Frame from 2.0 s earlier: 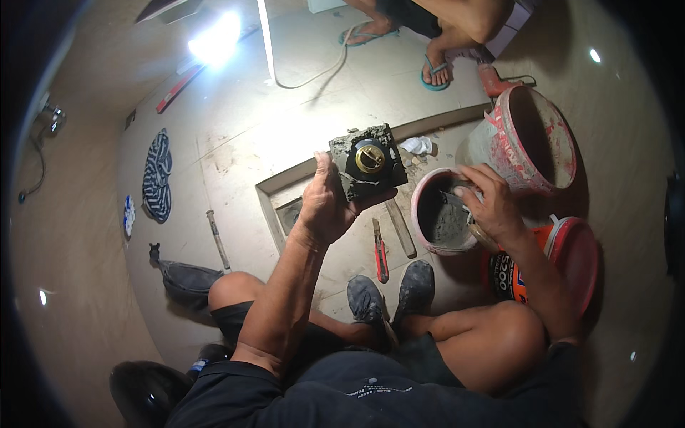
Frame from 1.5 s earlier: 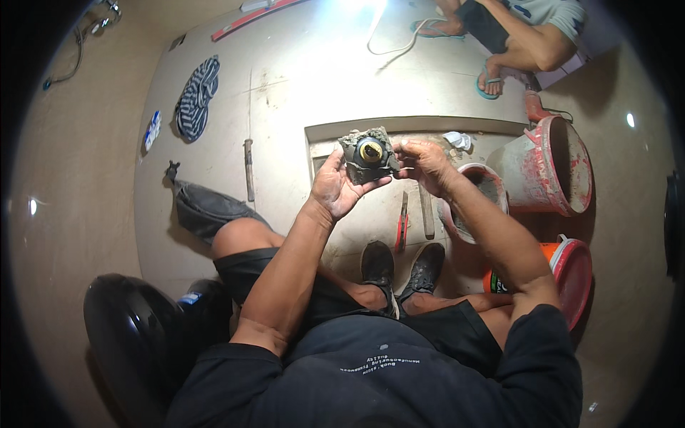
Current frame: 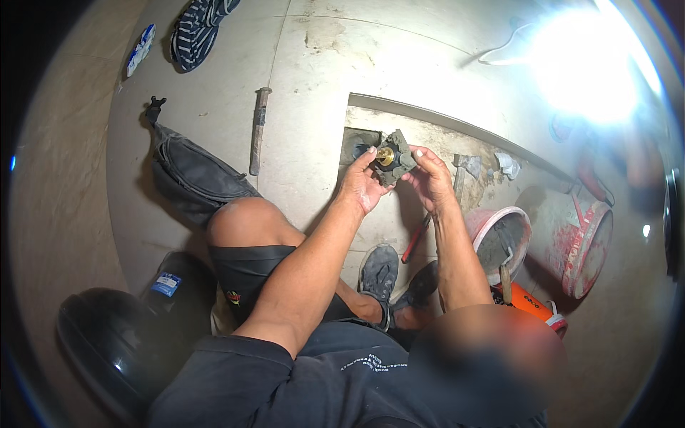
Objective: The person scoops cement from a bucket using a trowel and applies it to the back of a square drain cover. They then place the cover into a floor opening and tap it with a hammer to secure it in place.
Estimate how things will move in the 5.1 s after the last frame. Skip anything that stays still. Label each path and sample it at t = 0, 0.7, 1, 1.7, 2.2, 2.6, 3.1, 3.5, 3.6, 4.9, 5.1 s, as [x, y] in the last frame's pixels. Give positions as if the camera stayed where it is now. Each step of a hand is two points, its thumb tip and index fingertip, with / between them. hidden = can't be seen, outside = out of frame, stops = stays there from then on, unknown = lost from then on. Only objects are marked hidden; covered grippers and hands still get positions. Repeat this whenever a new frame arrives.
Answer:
square drain cover: [393, 158] [398, 152] [394, 147] [373, 142] [355, 146] [350, 146] [362, 147] stops
left hand: [372, 148]/[379, 147] [367, 140]/[390, 146] [356, 146]/[382, 155] [360, 171]/[365, 172] [351, 169]/[357, 169] [348, 169]/[349, 166] [371, 179]/[362, 167] [365, 188]/[358, 169] [365, 190]/[359, 170] [368, 197]/[365, 167] [369, 197]/[363, 167]
right hand: [416, 154]/[409, 147] [401, 173]/[402, 131] [392, 164]/[397, 128] [373, 168]/[374, 120] [361, 169]/[360, 125] [357, 170]/[353, 132] [388, 162]/[389, 163] [378, 164]/[380, 164] [379, 164]/[380, 163] [379, 163]/[380, 136] [378, 164]/[380, 136]

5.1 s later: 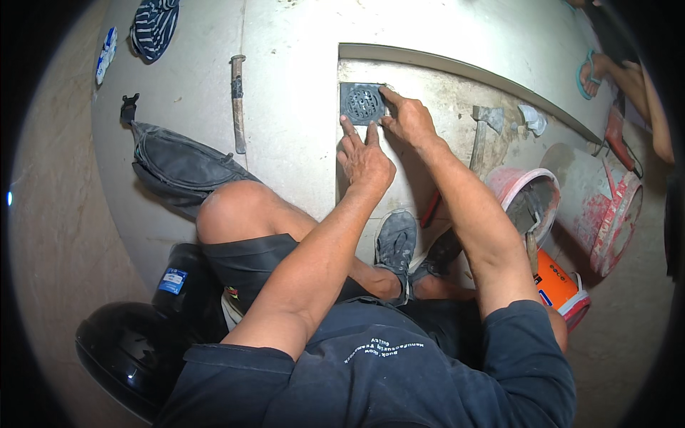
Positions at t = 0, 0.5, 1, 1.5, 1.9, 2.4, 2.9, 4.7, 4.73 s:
square drain cover: [363, 104] [363, 104] [362, 103] [363, 102] [362, 103] [364, 102] [364, 103] [403, 144] [408, 146]
left hand: [379, 159]/[368, 125] [379, 159]/[365, 123] [374, 158]/[358, 120] [368, 162]/[355, 121] [369, 162]/[358, 119] [372, 157]/[359, 116] [379, 170]/[362, 139] [372, 105]/[425, 114] [375, 106]/[427, 117]
right hand: [386, 120]/[384, 89] [383, 124]/[385, 88] [382, 122]/[385, 87] [392, 123]/[392, 96] [381, 114]/[379, 91] [389, 116]/[394, 91] [382, 98]/[390, 95] [464, 181]/[469, 179] [472, 183]/[477, 181]

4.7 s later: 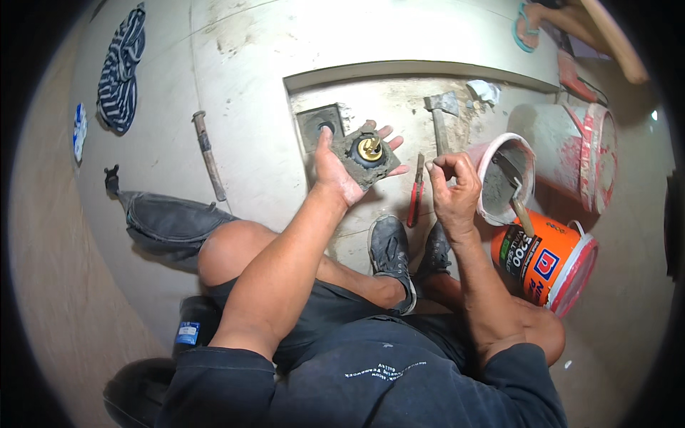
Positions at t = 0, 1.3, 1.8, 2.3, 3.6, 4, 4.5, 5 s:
square drain cover: [366, 154] [380, 177] [372, 171] [373, 170] [407, 218] [402, 212] [410, 210] [408, 213]
metal trowel: [516, 188] [521, 184] [514, 172] [500, 181] [503, 162] [364, 123] [326, 109] [313, 107]
left hand: [325, 127]/[375, 121] [364, 139]/[401, 154] [359, 134]/[392, 150] [361, 133]/[393, 150] [418, 183]/[423, 208] [414, 175]/[425, 195] [415, 168]/[421, 193] [418, 164]/[426, 183]
right hand: [434, 166]/[438, 163] [527, 220]/[531, 216] [529, 181]/[528, 180] [509, 200]/[512, 196] [511, 197]/[515, 186] [403, 141]/[412, 135] [369, 112]/[379, 114] [349, 97]/[358, 104]

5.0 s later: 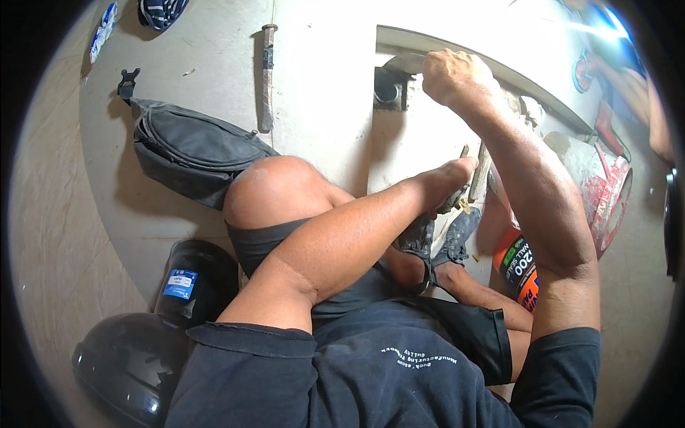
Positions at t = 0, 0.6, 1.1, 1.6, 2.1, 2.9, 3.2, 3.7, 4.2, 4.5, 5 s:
square drain cover: [455, 199] [454, 201] [448, 197] [449, 200] [446, 179] [453, 158] [449, 160] [459, 157] [396, 30] [388, 31] [391, 39]
metal trowel: [407, 65] [435, 84] [431, 91] [488, 95] [550, 199] [523, 208] [532, 207] [525, 202] [467, 151] [430, 120] [423, 123]
left hand: [479, 157]/[473, 176] [479, 161]/[472, 185] [471, 152]/[468, 183] [473, 156]/[470, 183] [454, 141]/[470, 171] [451, 118]/[481, 143] [450, 119]/[476, 146] [451, 113]/[484, 142] outside outside outside
right hand: [441, 72]/[443, 82] [462, 106]/[472, 112] [457, 102]/[469, 112] [506, 140]/[511, 139] [557, 228]/[557, 230] [534, 230]/[536, 233] [542, 231]/[539, 241] [535, 223]/[527, 227] [478, 198]/[474, 203] [454, 157]/[458, 147] [456, 156]/[451, 141]

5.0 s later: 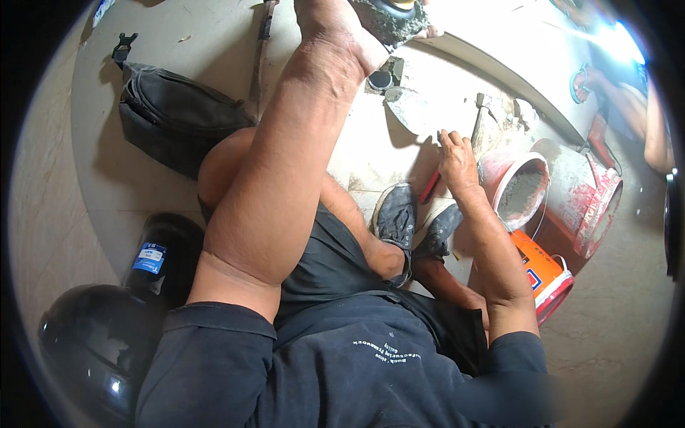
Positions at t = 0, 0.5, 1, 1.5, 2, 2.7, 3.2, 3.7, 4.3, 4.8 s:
square drain cover: [391, 16] [375, 9] [378, 12] [376, 10] [347, 9] [363, 16] [361, 14] [354, 1] [370, 6] [368, 9]
metal trowel: [413, 113] [421, 114] [407, 114] [409, 118] [504, 154] [527, 193] [518, 207] [525, 192] [419, 109] [415, 116]
right hand: [445, 149]/[440, 133] [435, 159]/[441, 153] [433, 153]/[434, 136] [427, 150]/[418, 163] [496, 200]/[493, 198] [526, 219]/[523, 220] [521, 232]/[521, 235] [533, 232]/[528, 230] [439, 150]/[442, 142] [449, 160]/[446, 149]

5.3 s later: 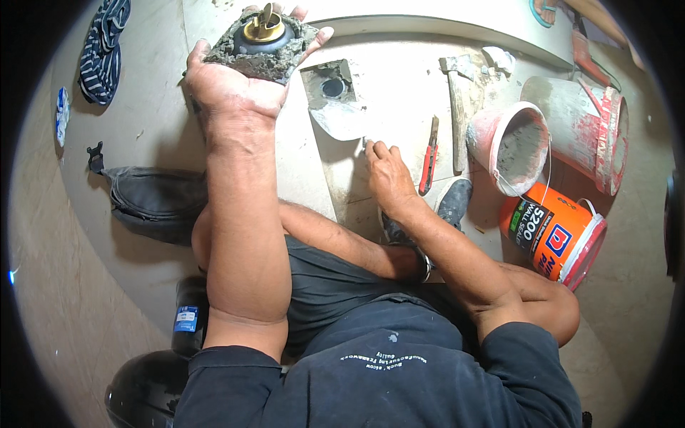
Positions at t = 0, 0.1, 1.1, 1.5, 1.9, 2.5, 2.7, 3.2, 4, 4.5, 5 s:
square drain cover: [261, 44] [255, 44] [248, 53] [249, 47] [245, 44] [230, 45] [236, 44] [247, 46] [247, 48] [252, 46] [265, 46]
metal trowel: [342, 121] [343, 123] [522, 143] [512, 146] [513, 159] [372, 122] [342, 111] [351, 143] [534, 144] [526, 135] [518, 118]
left hand: [202, 38]/[259, 3] [201, 42]/[256, 6] [206, 44]/[250, 16] [199, 45]/[254, 11] [194, 45]/[244, 8] [177, 53]/[227, 11] [183, 51]/[235, 11] [194, 50]/[248, 10] [195, 49]/[247, 15] [203, 42]/[254, 12] [216, 37]/[271, 9]
right hand: [376, 167]/[372, 148] [381, 169]/[376, 148] [527, 173]/[524, 174] [519, 176]/[517, 174] [527, 185]/[522, 198] [395, 172]/[393, 159] [372, 158]/[369, 143] [387, 185]/[381, 161] [538, 205]/[540, 191] [538, 165]/[538, 162] [521, 155]/[522, 149]

